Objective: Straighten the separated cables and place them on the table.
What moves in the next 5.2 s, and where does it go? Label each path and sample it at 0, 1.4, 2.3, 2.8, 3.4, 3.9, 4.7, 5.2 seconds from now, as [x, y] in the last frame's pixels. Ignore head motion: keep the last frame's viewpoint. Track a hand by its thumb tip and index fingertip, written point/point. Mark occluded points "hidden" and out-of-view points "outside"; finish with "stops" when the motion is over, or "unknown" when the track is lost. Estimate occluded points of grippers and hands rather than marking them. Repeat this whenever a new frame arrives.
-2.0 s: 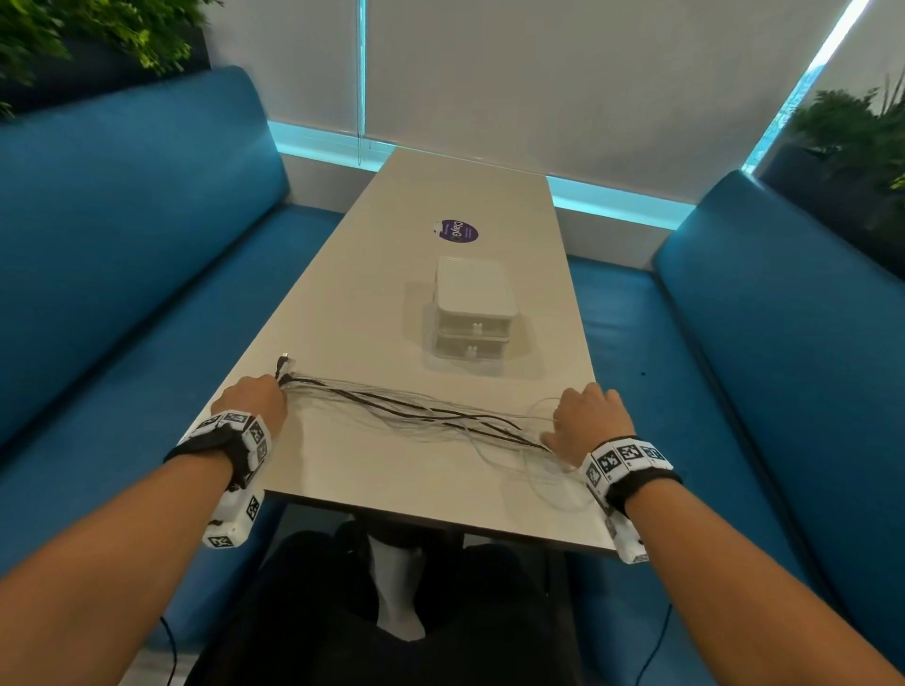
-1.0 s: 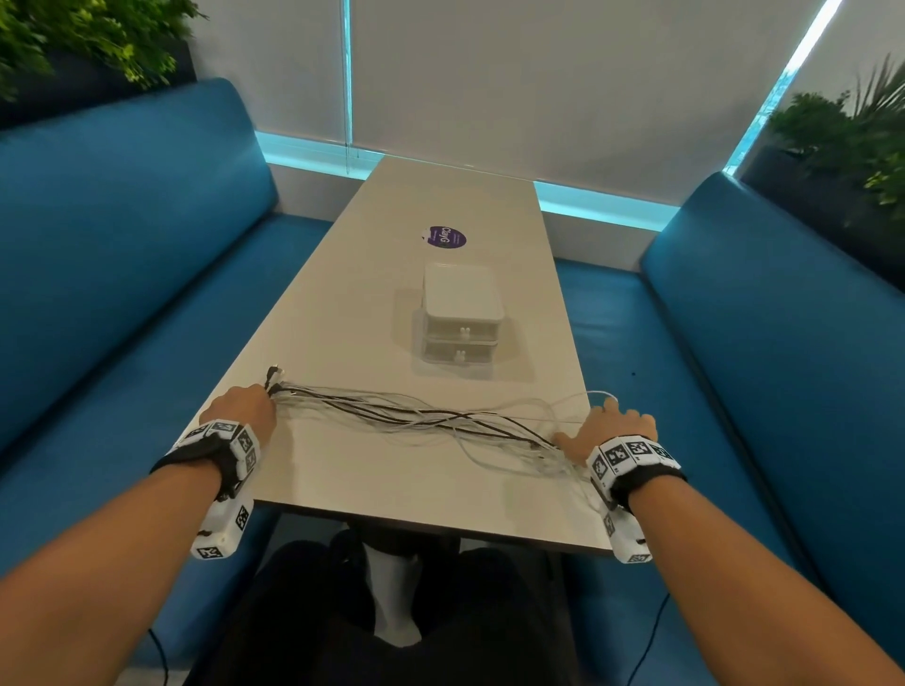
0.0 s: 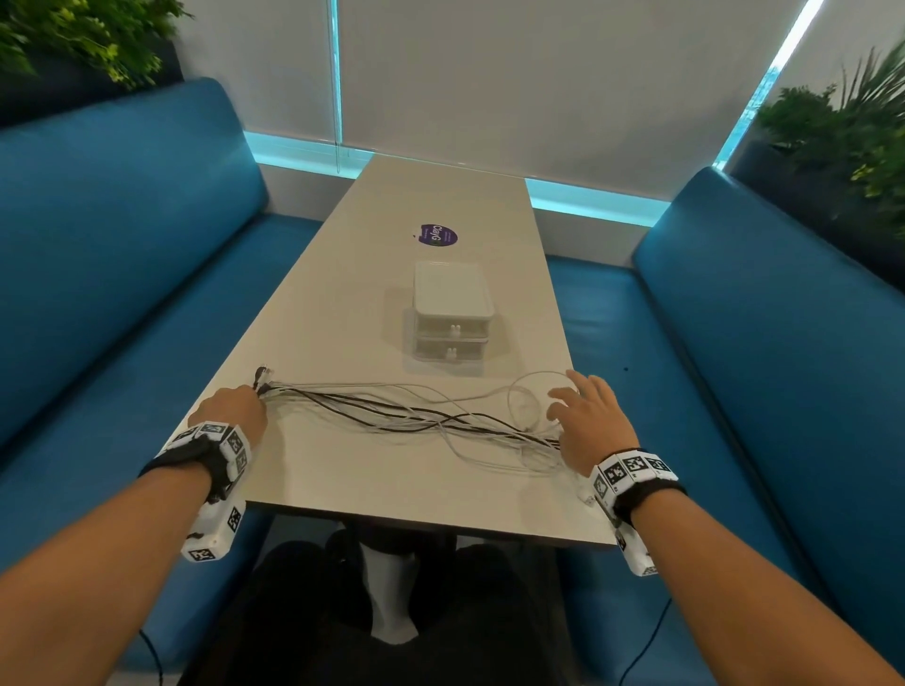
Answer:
bundle of black and white cables: [417, 417] [426, 422] [420, 419] [421, 423] [425, 426] [429, 428] [439, 421] [442, 395]
left hand: [249, 396]/[247, 417] [247, 401]/[245, 419] [250, 405]/[249, 422] [252, 404]/[251, 421] [256, 405]/[251, 421] [251, 406]/[249, 421] [255, 394]/[253, 414] [267, 338]/[256, 361]
right hand: [568, 430]/[549, 416] [584, 459]/[597, 436] [590, 430]/[587, 438] [594, 441]/[591, 447] [595, 455]/[595, 448] [607, 451]/[621, 396] [634, 464]/[614, 446] [631, 497]/[649, 519]

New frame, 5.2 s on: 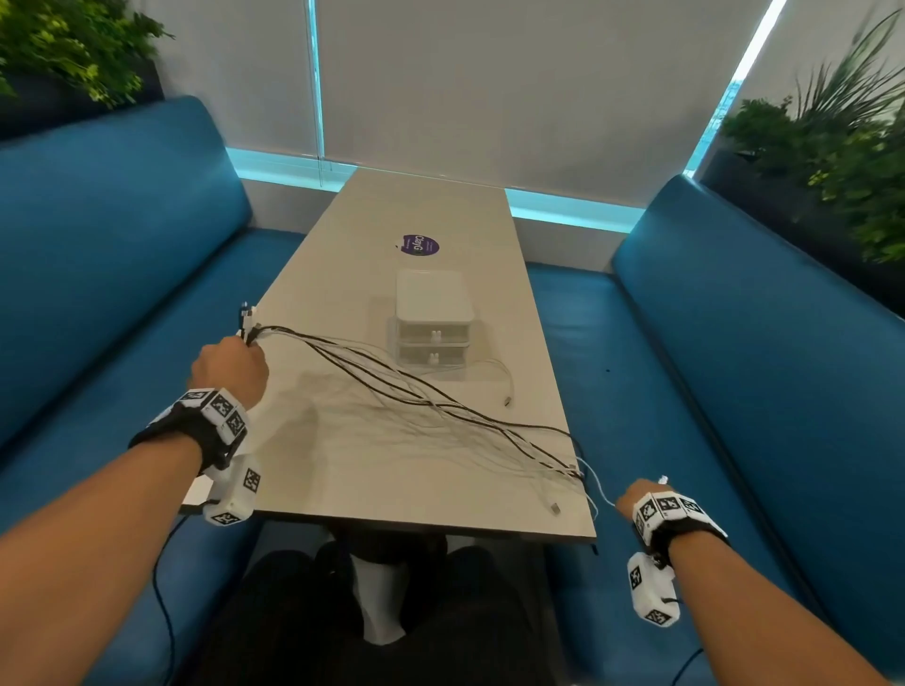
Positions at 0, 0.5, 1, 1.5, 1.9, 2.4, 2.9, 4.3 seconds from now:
bundle of black and white cables: [424, 399] [442, 391] [403, 376] [408, 386] [415, 388] [417, 381] [394, 371] [407, 371]
left hand: [250, 347]/[240, 370] [378, 329]/[351, 329] [370, 309]/[355, 342] [362, 315]/[360, 341] [353, 302]/[350, 325] [405, 317]/[403, 335] [402, 278]/[415, 302] [205, 241]/[228, 257]
right hand: [611, 493]/[630, 513] [548, 394]/[538, 387] [445, 329]/[423, 376] [459, 445]/[484, 366] [481, 427]/[505, 400] [403, 391]/[422, 345] [372, 375]/[379, 365] [606, 446]/[615, 459]

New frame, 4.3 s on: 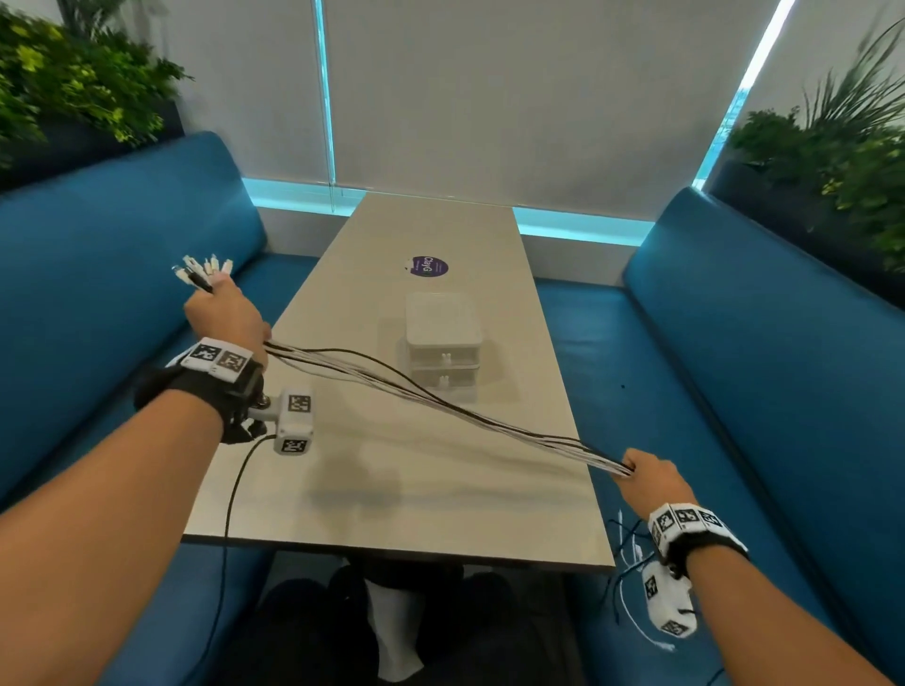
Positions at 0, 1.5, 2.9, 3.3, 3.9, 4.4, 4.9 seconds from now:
bundle of black and white cables: [417, 396] [377, 384] [399, 424] [407, 412] stops
left hand: [219, 275]/[241, 289] [349, 282]/[353, 314] [377, 387]/[365, 420] [407, 437]/[402, 418] [399, 440]/[401, 443] [422, 425]/[395, 447] [410, 420]/[395, 432]
right hand: [622, 469]/[632, 482] [366, 394]/[388, 405] [431, 398]/[446, 425] [425, 390]/[436, 415] [430, 393]/[438, 415] [427, 407]/[436, 428] [432, 403]/[438, 424]

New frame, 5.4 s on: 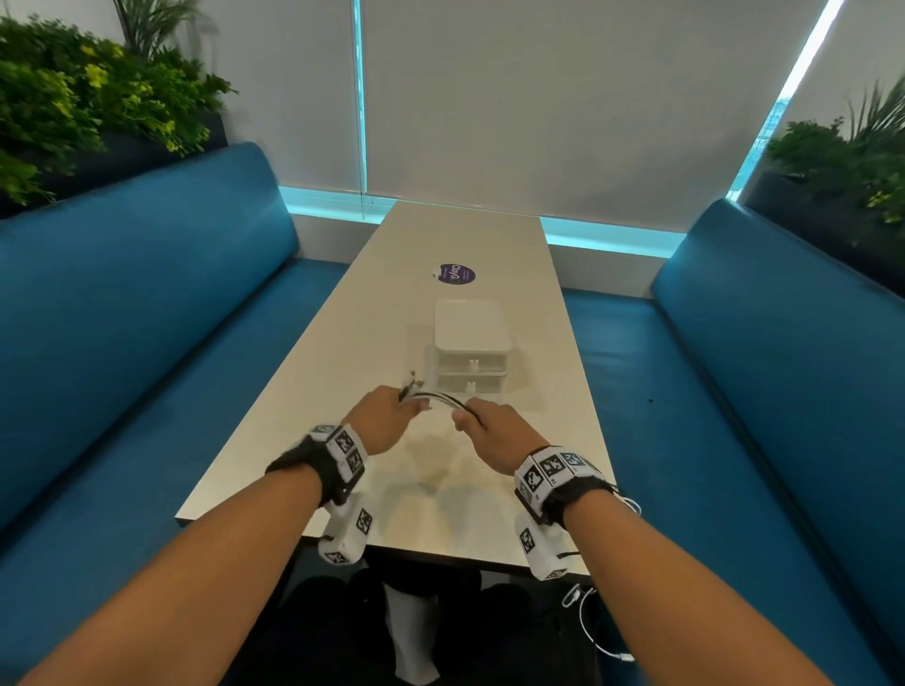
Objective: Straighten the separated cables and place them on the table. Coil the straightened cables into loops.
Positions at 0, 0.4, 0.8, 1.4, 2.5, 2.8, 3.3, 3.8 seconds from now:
bundle of black and white cables: [431, 396] [423, 376] [429, 392] [414, 393] [444, 439] [450, 448] [452, 454] [458, 457]
left hand: [427, 398]/[410, 421] [406, 373]/[401, 400] [462, 389]/[439, 422] [417, 357]/[431, 384] [458, 448]/[435, 462] [443, 473]/[441, 460] [427, 470]/[438, 457] [443, 468]/[431, 465]
right hand: [457, 410]/[461, 431] [461, 414]/[468, 428] [440, 442]/[436, 450] [440, 434]/[454, 448] [453, 456]/[473, 456] [457, 459]/[481, 456] [459, 462]/[470, 449] [462, 463]/[468, 453]

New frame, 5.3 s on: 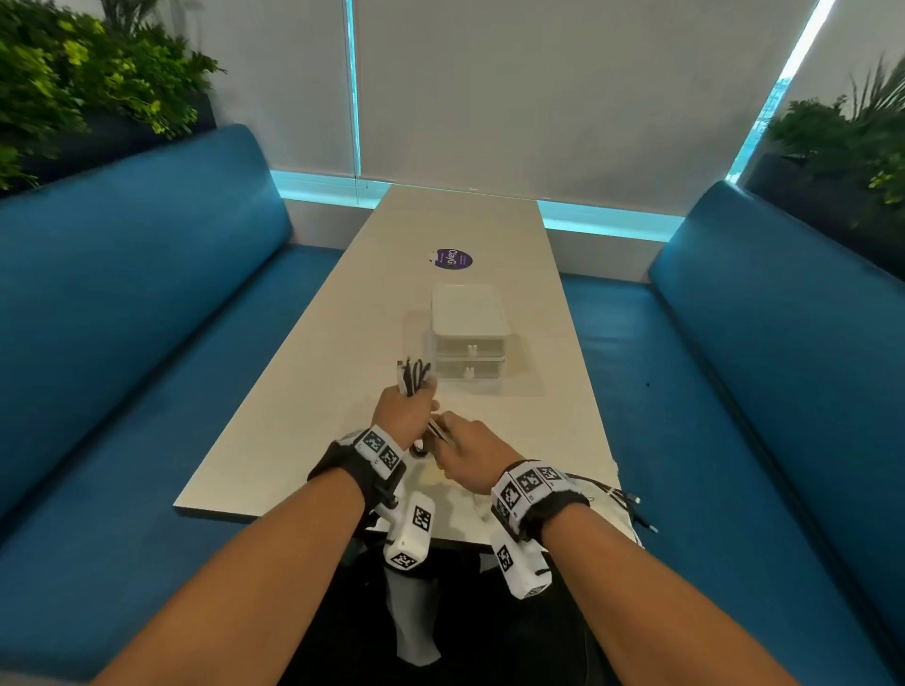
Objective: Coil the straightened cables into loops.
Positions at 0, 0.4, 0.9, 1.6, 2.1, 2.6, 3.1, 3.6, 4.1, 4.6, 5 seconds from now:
bundle of black and white cables: [420, 403] [416, 381] [440, 388] [454, 436] [456, 442] [460, 442] [461, 458] [451, 418] [417, 384] [438, 388] [437, 390]
left hand: [432, 375]/[433, 397] [434, 346]/[432, 385] [454, 384]/[439, 410] [462, 480]/[455, 453] [434, 459]/[441, 453] [446, 457]/[434, 452] [434, 468]/[433, 458] [429, 435]/[425, 434] [432, 398]/[415, 411] [485, 399]/[448, 407] [456, 400]/[448, 411]
right hand: [431, 440]/[434, 442] [437, 446]/[457, 460] [449, 466]/[462, 462] [453, 466]/[457, 460] [462, 463]/[474, 468] [462, 466]/[461, 451] [444, 493]/[462, 456] [441, 450]/[447, 404] [472, 426]/[469, 436] [455, 440]/[448, 446] [437, 442]/[439, 442]

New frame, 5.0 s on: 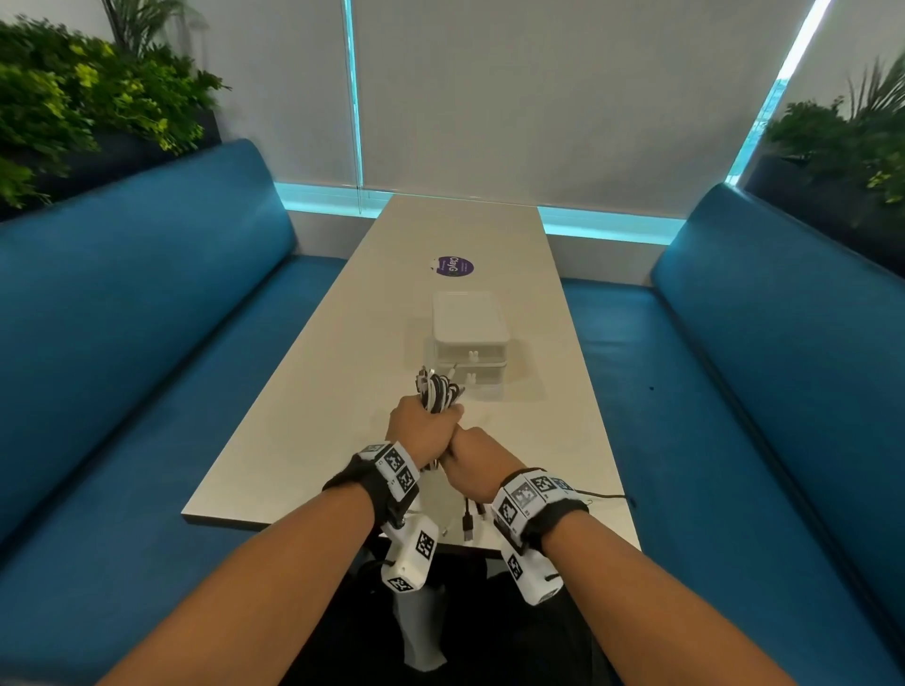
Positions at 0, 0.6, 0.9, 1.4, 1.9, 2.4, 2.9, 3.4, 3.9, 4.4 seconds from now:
bundle of black and white cables: [438, 396] [412, 377] [422, 377] [450, 396] [463, 427] [441, 424] [440, 409] [428, 398] [429, 421] [428, 412]
left hand: [457, 406]/[450, 416] [440, 357]/[434, 382] [454, 367]/[437, 391] [464, 420]/[449, 423] [457, 471]/[456, 449] [420, 439]/[426, 432] [448, 432]/[433, 437] [453, 413]/[430, 426] [470, 407]/[457, 440] [449, 419]/[449, 426]
right hand: [439, 448]/[441, 447] [447, 440]/[439, 452] [434, 451]/[440, 470] [432, 469]/[445, 473] [447, 470]/[444, 455] [464, 441]/[473, 462] [471, 421]/[464, 444] [467, 432]/[471, 448] [451, 445]/[445, 458] [445, 447]/[456, 450]

